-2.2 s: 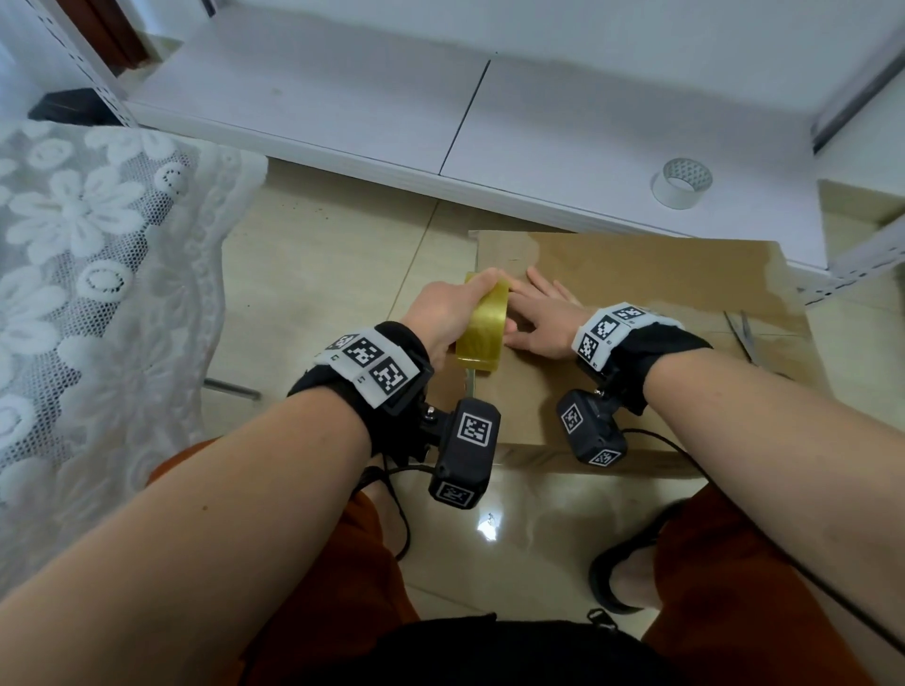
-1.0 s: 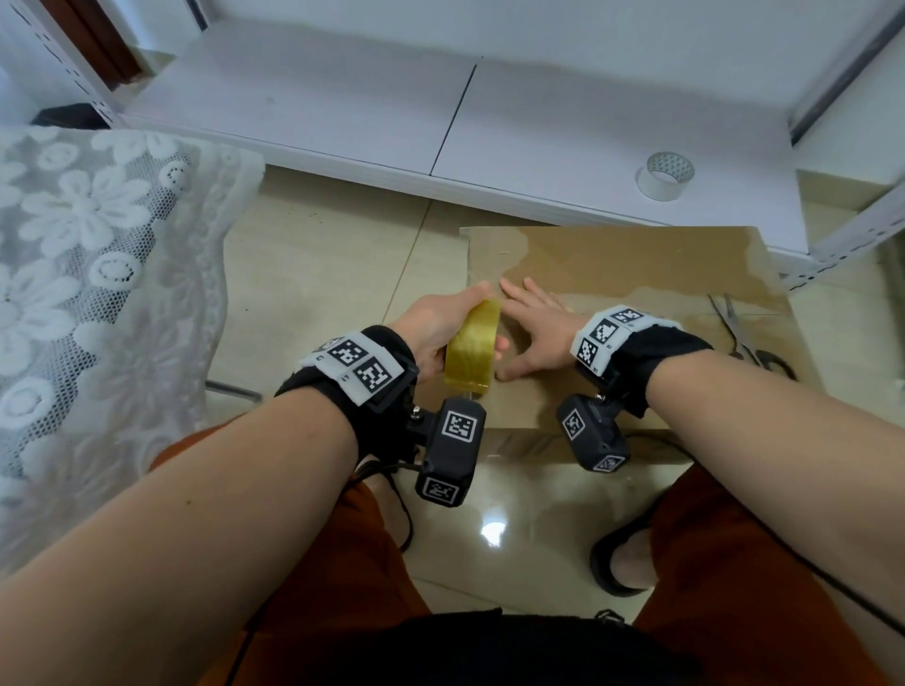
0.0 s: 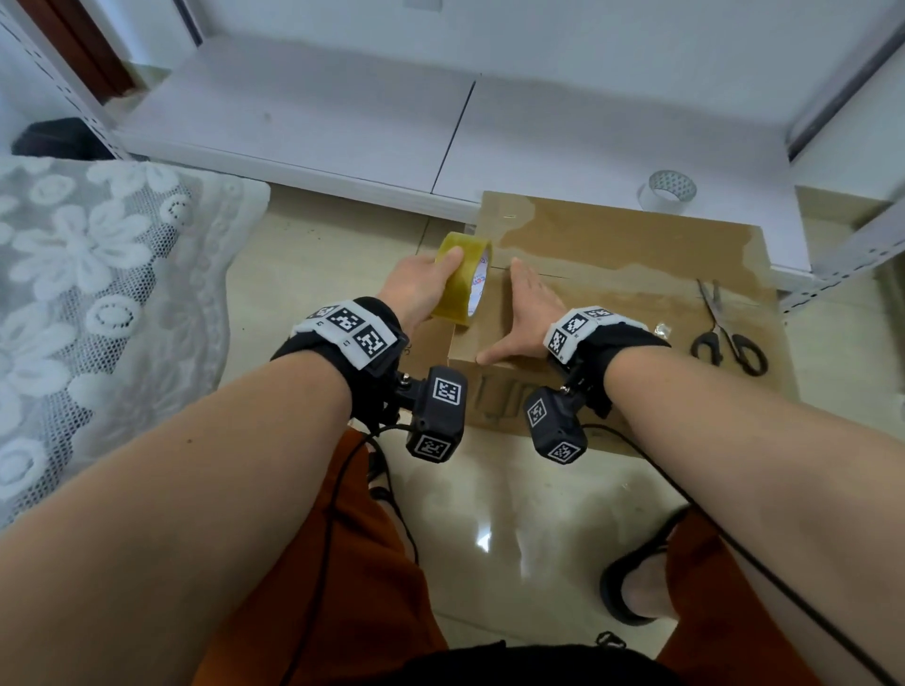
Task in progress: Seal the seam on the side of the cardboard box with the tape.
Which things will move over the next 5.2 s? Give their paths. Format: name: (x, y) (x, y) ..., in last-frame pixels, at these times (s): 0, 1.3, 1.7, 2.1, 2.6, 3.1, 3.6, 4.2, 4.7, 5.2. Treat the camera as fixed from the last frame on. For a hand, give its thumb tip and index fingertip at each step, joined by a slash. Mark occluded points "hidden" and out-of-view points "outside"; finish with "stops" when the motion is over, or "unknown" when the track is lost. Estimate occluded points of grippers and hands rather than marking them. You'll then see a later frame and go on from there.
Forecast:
yellowish roll of packing tape: (464, 279) (452, 317) (448, 330) (441, 345) (442, 343) (438, 350) (433, 365) (433, 365) (436, 374) (427, 403)
left hand: (464, 245)/(463, 271) (468, 255)/(450, 287) (472, 269)/(447, 299) (468, 283)/(434, 311) (474, 282)/(443, 315) (472, 293)/(451, 323) (477, 317)/(451, 347) (486, 315)/(468, 356) (480, 323)/(463, 365) (474, 354)/(459, 389)
right hand: (475, 357)/(517, 257) (490, 289)/(470, 250) (493, 291)/(470, 251) (490, 289)/(471, 252) (489, 315)/(467, 273) (492, 314)/(467, 275) (493, 315)/(466, 276) (477, 377)/(465, 308) stops

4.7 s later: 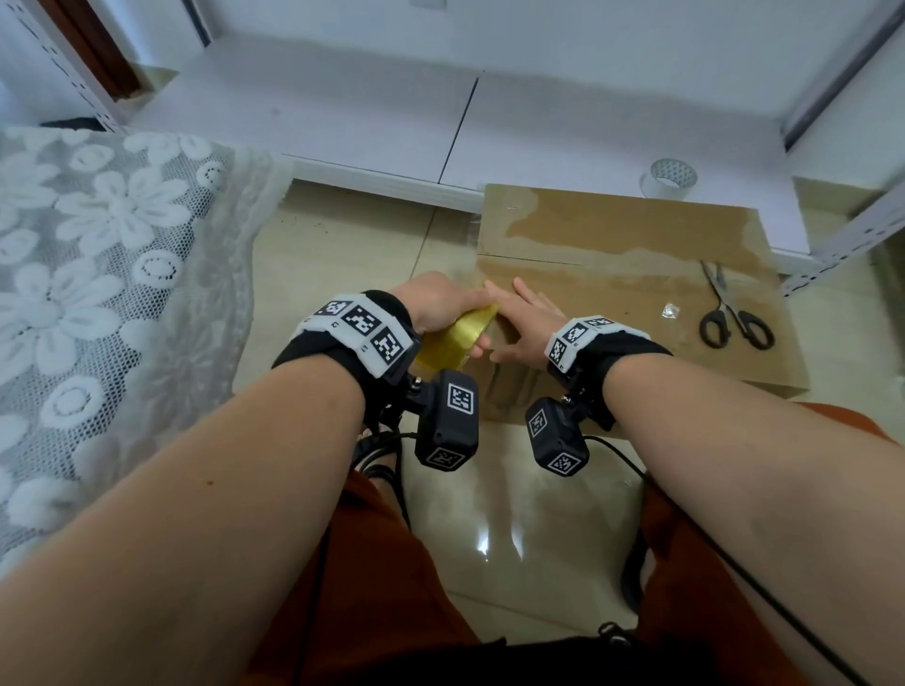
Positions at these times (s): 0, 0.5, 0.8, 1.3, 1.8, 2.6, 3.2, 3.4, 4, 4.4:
yellowish roll of packing tape: (455, 341) (446, 370) (440, 386) (447, 406) (459, 410) (466, 404) (464, 402) (463, 401) (462, 399) (461, 407)
black-handled scissors: (727, 306) (727, 306) (727, 306) (727, 306) (727, 306) (727, 306) (711, 296) (710, 308) (571, 326) (541, 384)
left hand: (498, 290)/(482, 332) (492, 322)/(477, 357) (482, 344)/(466, 381) (479, 368)/(463, 404) (483, 371)/(466, 401) (479, 362)/(454, 367) (552, 358)/(532, 321) (551, 346)/(537, 328) (467, 361)/(448, 366) (477, 379)/(440, 390)
right hand: (490, 357)/(478, 285) (488, 356)/(481, 287) (489, 356)/(480, 288) (489, 356)/(480, 288) (471, 339)/(476, 289) (590, 300)/(597, 281) (704, 332)/(735, 319) (720, 340)/(730, 334) (596, 363)/(599, 359) (535, 416)/(572, 413)

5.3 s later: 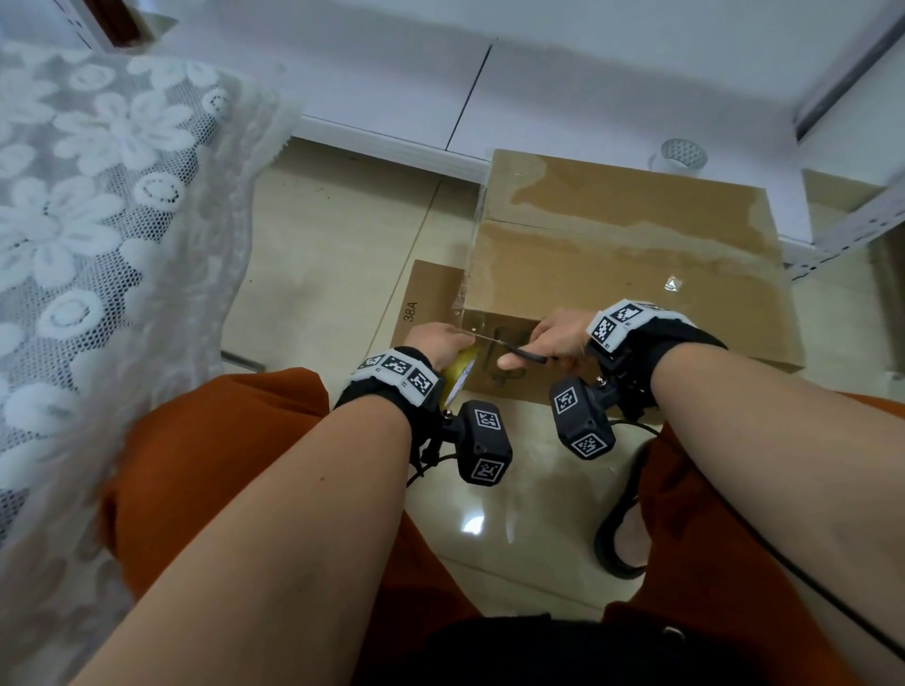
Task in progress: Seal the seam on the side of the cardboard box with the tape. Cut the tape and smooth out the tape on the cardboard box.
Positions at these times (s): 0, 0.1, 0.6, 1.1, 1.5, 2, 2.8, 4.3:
yellowish roll of packing tape: (457, 376) (456, 377) (458, 376) (457, 390) (465, 396) (482, 379) (356, 29) (20, 135)
black-handled scissors: (509, 347) (505, 345) (505, 345) (513, 363) (530, 375) (560, 360) (426, 94) (171, 99)
left hand: (475, 333)/(463, 341) (475, 332)/(454, 346) (474, 334)/(453, 346) (479, 353)/(454, 367) (491, 364)/(465, 384) (512, 336)/(489, 360) (368, 15)/(334, 27) (464, 258)/(445, 253)
right hand: (494, 364)/(534, 366) (492, 362)/(536, 364) (494, 360)/(535, 360) (505, 385)/(535, 380) (518, 394)/(545, 407) (557, 379)/(571, 403) (430, 137)/(442, 140) (477, 310)/(522, 241)

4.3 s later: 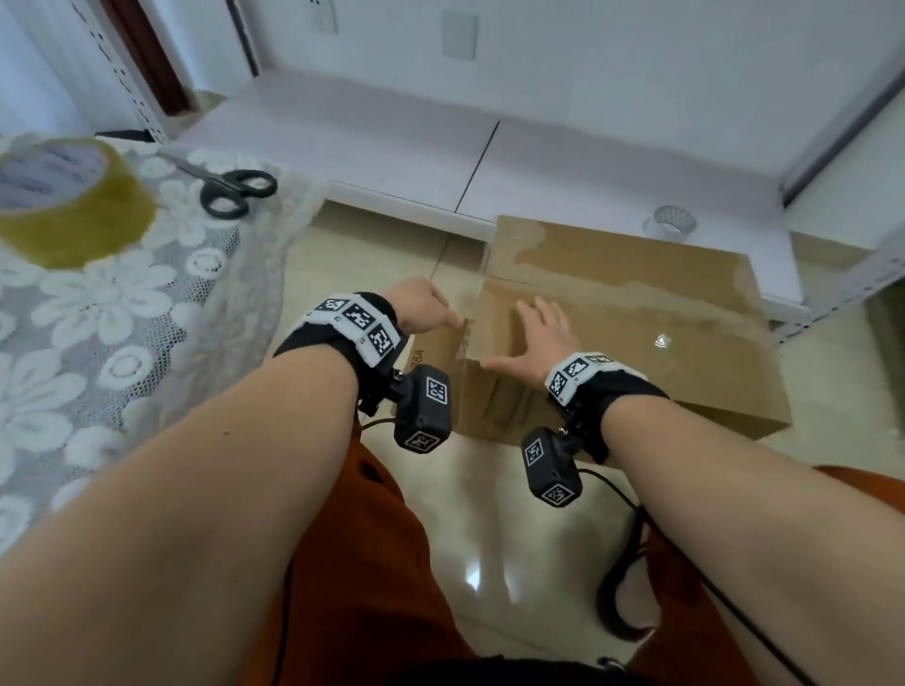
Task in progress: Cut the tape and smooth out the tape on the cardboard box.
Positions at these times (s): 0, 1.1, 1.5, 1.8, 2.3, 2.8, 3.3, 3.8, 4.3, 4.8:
left hand: (465, 317)/(449, 311) (462, 308)/(453, 304) (462, 315)/(457, 318) (461, 310)/(454, 308) (458, 312)/(448, 308) (483, 315)/(484, 289) (514, 322)/(500, 292) (521, 291)/(488, 277) (515, 268)/(506, 287) (521, 244)/(506, 258)
right hand: (478, 363)/(521, 300) (473, 374)/(479, 355) (451, 368)/(462, 368) (443, 364)/(447, 313) (455, 354)/(471, 291) (510, 305)/(541, 267) (515, 321)/(529, 286) (506, 318)/(523, 279) (501, 312)/(517, 269) (497, 303)/(512, 259)

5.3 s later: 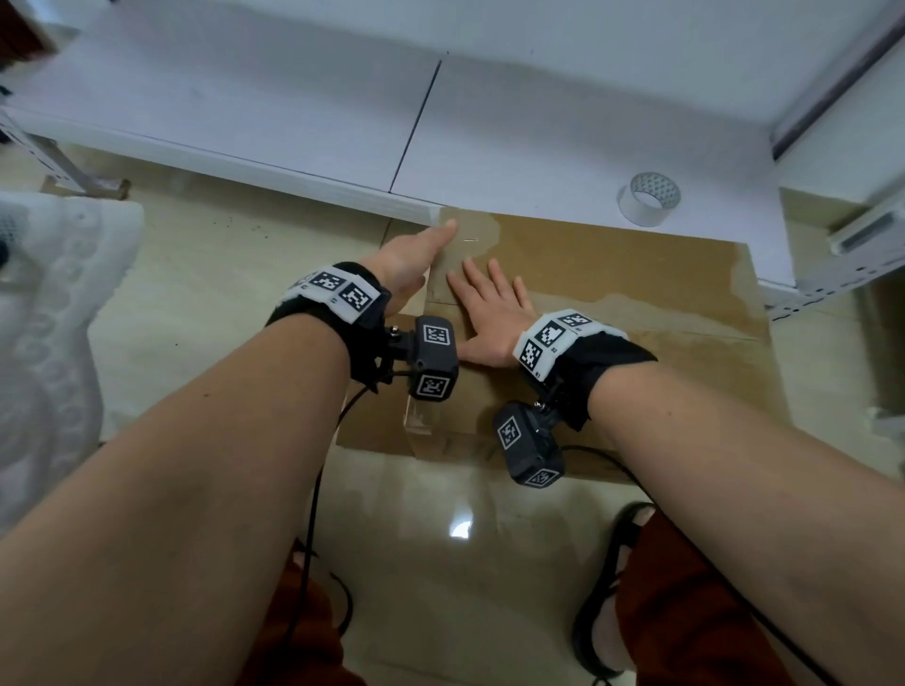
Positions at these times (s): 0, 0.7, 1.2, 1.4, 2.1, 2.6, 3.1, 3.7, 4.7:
brown cardboard box: (594, 339) (594, 339) (594, 339) (594, 339) (594, 339) (594, 339) (594, 339) (585, 357) (521, 414)
left hand: (458, 222)/(455, 245) (460, 245)/(453, 222) (477, 233)/(457, 227) (466, 237)/(447, 243) (450, 240)/(444, 210) (451, 276)/(447, 287) (465, 359)/(465, 375) (449, 409)/(406, 422) (368, 334)/(303, 331)
right hand: (431, 348)/(448, 268) (430, 310)/(453, 240) (434, 307)/(449, 238) (433, 309)/(447, 241) (436, 317)/(447, 242) (458, 344)/(461, 268) (587, 415)/(602, 338) (731, 449)/(810, 423) (742, 352)/(802, 352)

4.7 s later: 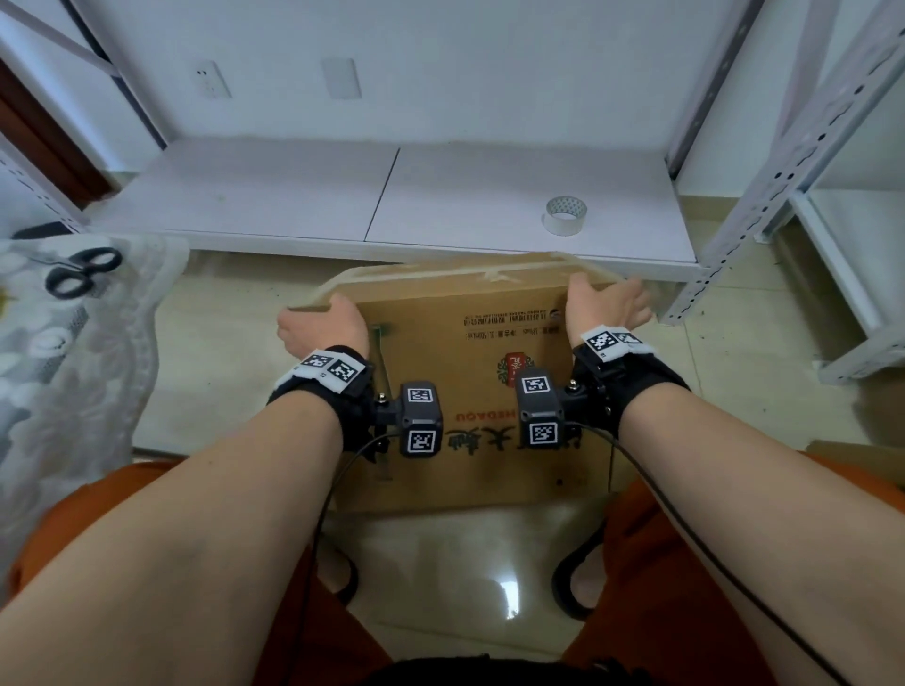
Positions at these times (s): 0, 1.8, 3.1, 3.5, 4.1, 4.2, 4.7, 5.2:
brown cardboard box: (467, 375) (472, 319) (466, 326) (472, 332) (464, 335) (458, 340) (455, 358) (473, 349)
left hand: (328, 302)/(289, 311) (383, 436)/(379, 450) (387, 426)/(390, 438) (421, 445)/(416, 415) (421, 381)/(415, 356) (415, 373)/(408, 343) (409, 375)/(403, 350) (440, 354)/(437, 325)
right hand: (579, 280)/(631, 278) (530, 433)/(536, 440) (499, 446)/(479, 441) (484, 426)/(484, 423) (491, 387)/(493, 372) (486, 374)/(494, 360) (495, 349)/(502, 345) (528, 315)/(531, 301)

